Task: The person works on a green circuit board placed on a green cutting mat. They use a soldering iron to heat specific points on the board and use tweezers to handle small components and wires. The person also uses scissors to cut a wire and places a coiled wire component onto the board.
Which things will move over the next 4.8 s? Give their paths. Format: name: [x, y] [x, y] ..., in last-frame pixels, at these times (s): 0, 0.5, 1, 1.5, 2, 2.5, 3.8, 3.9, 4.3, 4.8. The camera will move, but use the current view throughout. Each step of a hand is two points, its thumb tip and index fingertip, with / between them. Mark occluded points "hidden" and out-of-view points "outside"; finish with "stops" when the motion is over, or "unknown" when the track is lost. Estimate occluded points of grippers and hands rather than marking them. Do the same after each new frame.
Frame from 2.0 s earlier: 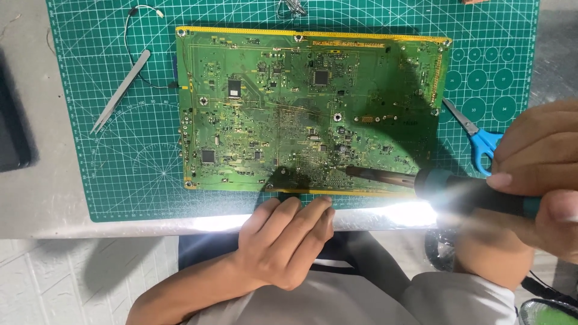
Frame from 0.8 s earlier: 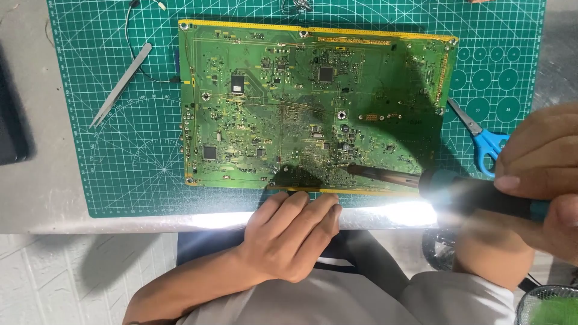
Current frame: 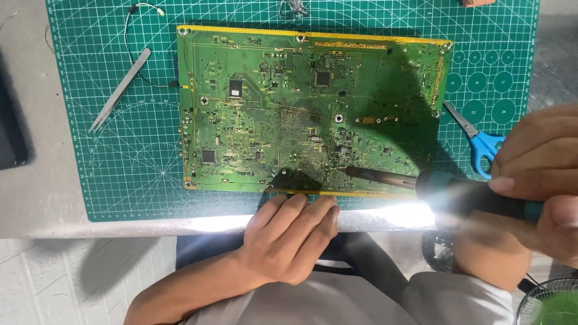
right hand: [482, 240]/[497, 188] [477, 231]/[502, 188] [476, 234]/[502, 184] [479, 228]/[504, 183] [476, 234]/[501, 183] [478, 232]/[501, 184] [474, 234]/[503, 182] [483, 236]/[503, 185] [477, 236]/[500, 185] [476, 237]/[500, 184]

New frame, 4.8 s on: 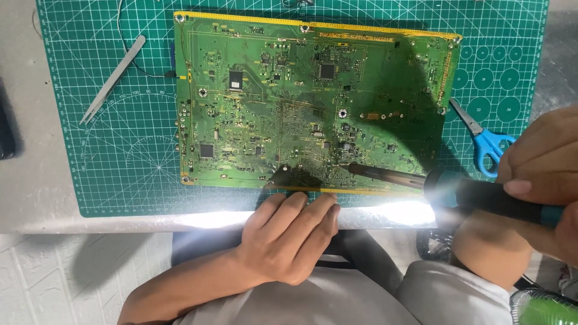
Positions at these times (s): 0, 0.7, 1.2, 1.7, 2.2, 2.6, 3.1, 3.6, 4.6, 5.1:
right hand: [481, 236]/[509, 183] [479, 231]/[509, 182] [496, 228]/[512, 186] [480, 226]/[512, 182] [488, 215]/[514, 183] [489, 192]/[531, 192] [498, 219]/[512, 187] [501, 215]/[504, 191] [489, 199]/[528, 195] [504, 216]/[515, 192]

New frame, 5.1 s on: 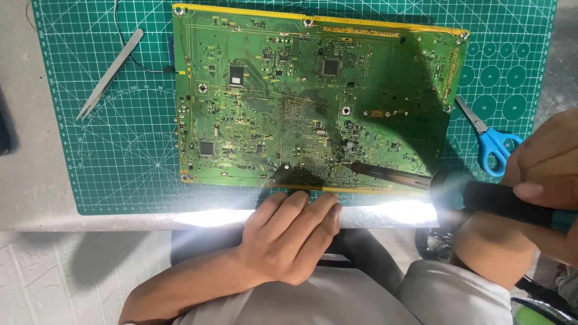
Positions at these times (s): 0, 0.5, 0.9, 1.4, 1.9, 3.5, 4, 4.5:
right hand: [509, 216]/[522, 192] [500, 215]/[519, 198] [505, 198]/[545, 193] [511, 193]/[551, 195] [514, 184]/[547, 186] [552, 182]/[566, 178] [568, 193]/outside [516, 166]/[539, 186]

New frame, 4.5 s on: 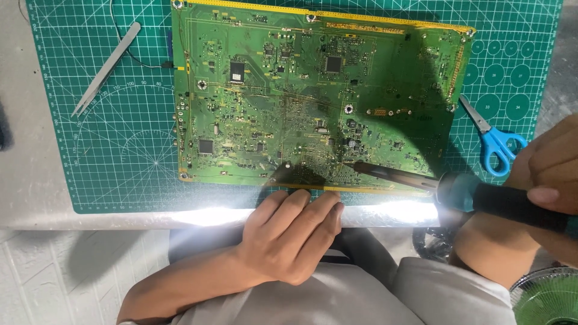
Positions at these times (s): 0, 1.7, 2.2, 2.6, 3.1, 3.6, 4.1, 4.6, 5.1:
teal and black soldering iron: [463, 193] hidden outside outside outside hidden hidden hidden hidden
copper wire coil component: hidden hidden hidden hidden hidden [339, 224] [311, 258] [364, 292] [394, 298]
left hand: [341, 212]/[324, 222] [344, 217]/[329, 226] [355, 240]/[349, 236] [354, 242]/[345, 243] [340, 243]/[323, 248] [334, 239]/[333, 231] [331, 258]/[342, 232] outside/[349, 233] [334, 217]/[346, 205]

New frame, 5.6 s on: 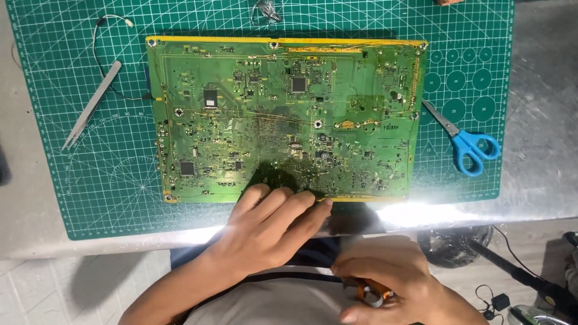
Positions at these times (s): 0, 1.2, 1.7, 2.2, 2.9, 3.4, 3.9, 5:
copper wire coil component: [368, 292] [429, 227] [439, 218] [439, 212] [439, 205] [436, 200] [436, 201] [435, 206]
left hand: [323, 211]/[325, 204] [319, 196]/[322, 195] [322, 203]/[320, 194] [317, 200]/[317, 195] [297, 182]/[317, 190] stops
right hand: [340, 319]/[338, 273] [402, 202]/[402, 209] [406, 203]/[403, 203] [406, 199]/[403, 199] [407, 194]/[406, 202] [407, 189]/[412, 209] [409, 191]/[421, 216] [406, 195]/[421, 219]

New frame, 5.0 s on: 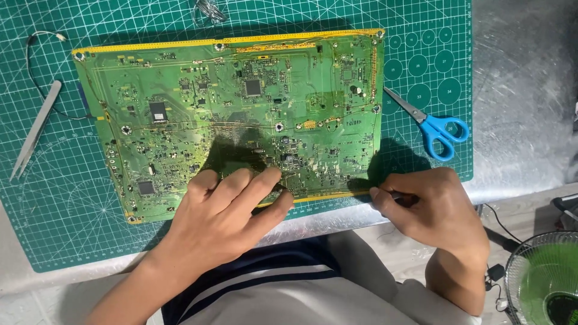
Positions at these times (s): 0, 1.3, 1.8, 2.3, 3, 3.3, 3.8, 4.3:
copper wire coil component: [404, 199] [410, 207] [408, 227] [345, 270] [272, 293] [291, 283] [378, 259] hidden
left hand: [258, 190]/[281, 200] [276, 193]/[283, 203] [248, 208]/[250, 211] [260, 279]/[256, 275] [266, 270]/[286, 235] [275, 249]/[303, 226] [266, 274]/[267, 271] [267, 203]/[265, 210]
right hand: [375, 190]/[392, 213] [380, 198]/[392, 218] [376, 222]/[371, 222] [312, 262]/[314, 265] outside/[268, 266] [283, 324]/[291, 256] [354, 246]/[353, 255] [299, 231]/[303, 209]

